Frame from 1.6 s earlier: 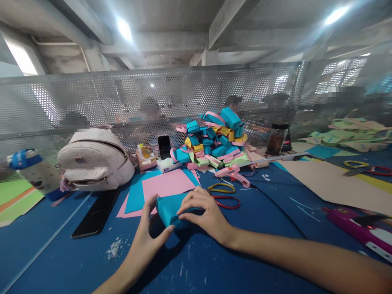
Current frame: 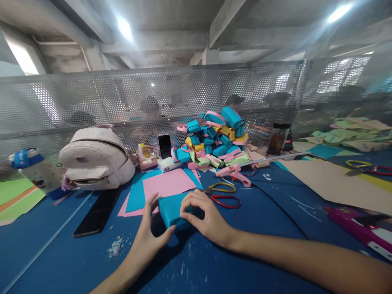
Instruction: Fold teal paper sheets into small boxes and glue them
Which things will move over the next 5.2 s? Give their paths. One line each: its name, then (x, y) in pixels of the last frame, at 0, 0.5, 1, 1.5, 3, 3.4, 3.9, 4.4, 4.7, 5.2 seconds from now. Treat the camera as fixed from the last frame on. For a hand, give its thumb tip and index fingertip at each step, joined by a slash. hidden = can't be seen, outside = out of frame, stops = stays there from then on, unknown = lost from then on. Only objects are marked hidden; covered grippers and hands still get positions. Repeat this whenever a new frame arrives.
left hand: (173, 220)/(160, 194) (170, 217)/(157, 194) (171, 217)/(158, 195) (168, 214)/(156, 194) (172, 220)/(159, 196) (173, 222)/(160, 196) (173, 223)/(160, 196) (172, 220)/(160, 196) (172, 222)/(160, 196) (174, 224)/(162, 197)
right hand: (180, 213)/(184, 217) (184, 205)/(187, 209) (180, 212)/(184, 214) (185, 203)/(186, 208) (178, 214)/(180, 215) (179, 218)/(178, 218) (177, 216)/(181, 220) (178, 215)/(181, 216) (179, 217)/(182, 217) (181, 220)/(182, 220)

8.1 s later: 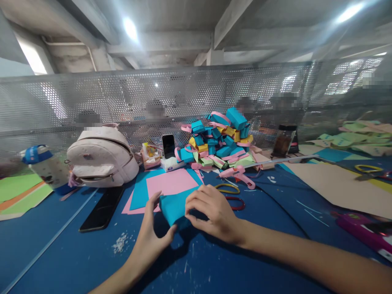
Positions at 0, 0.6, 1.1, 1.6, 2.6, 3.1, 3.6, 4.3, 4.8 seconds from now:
right hand: (187, 213)/(189, 213) (187, 210)/(191, 211) (186, 207)/(189, 208) (183, 223)/(183, 216) (183, 211)/(187, 214) (184, 212)/(189, 212) (185, 211)/(192, 212) (184, 218)/(189, 217) (187, 206)/(199, 217)

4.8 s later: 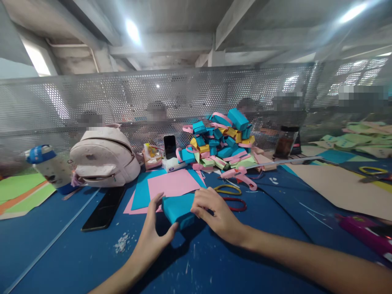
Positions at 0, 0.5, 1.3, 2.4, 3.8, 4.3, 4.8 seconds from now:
right hand: (189, 207)/(201, 218) (193, 200)/(193, 210) (192, 199)/(206, 213) (188, 207)/(193, 211) (189, 206)/(193, 207) (191, 196)/(200, 206) (189, 199)/(191, 207)

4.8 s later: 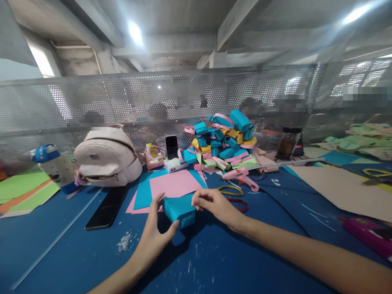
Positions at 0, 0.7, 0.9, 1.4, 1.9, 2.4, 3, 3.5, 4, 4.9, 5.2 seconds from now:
teal folded paper box: (180, 211) (180, 221) (180, 223) (180, 225) (180, 224) (179, 218) (172, 204) (183, 200) (192, 199) (188, 209) (187, 209)
left hand: (175, 216)/(165, 194) (173, 219)/(166, 201) (173, 220)/(165, 198) (172, 218)/(165, 195) (172, 218)/(167, 197) (173, 218)/(164, 201) (167, 209)/(158, 193) (175, 214)/(165, 193) (180, 219)/(171, 194) (181, 222)/(174, 194) (176, 213)/(181, 201)
right hand: (192, 198)/(194, 206) (120, 227)/(124, 226) (116, 225)/(115, 230) (111, 242)/(125, 232) (118, 235)/(120, 234) (119, 231)/(124, 225) (182, 182)/(181, 191) (192, 215)/(188, 210) (195, 216)/(192, 227) (192, 231)/(187, 221) (194, 215)/(191, 213)

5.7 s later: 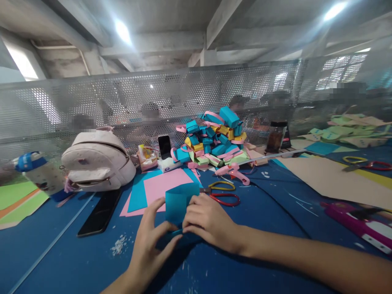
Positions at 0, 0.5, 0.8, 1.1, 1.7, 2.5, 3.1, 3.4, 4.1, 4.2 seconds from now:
teal folded paper box: (180, 207) (180, 209) (182, 210) (182, 209) (196, 224) (185, 238) (181, 229) (179, 225) (180, 230) (181, 231)
left hand: (177, 233)/(177, 232) (173, 226)/(173, 234) (165, 218)/(170, 217) (182, 235)/(186, 213) (170, 231)/(188, 212) (163, 255)/(179, 243) (184, 263)/(185, 244) (178, 265)/(186, 248) (182, 272)/(182, 240) (183, 273)/(183, 239)
right hand: (182, 229)/(186, 230) (187, 223)/(189, 225) (189, 215)/(193, 216) (191, 211)/(186, 203) (190, 223)/(191, 217) (205, 245)/(191, 236) (195, 240)/(178, 232) (187, 244)/(173, 233) (196, 240)/(179, 228) (199, 236)/(183, 222)

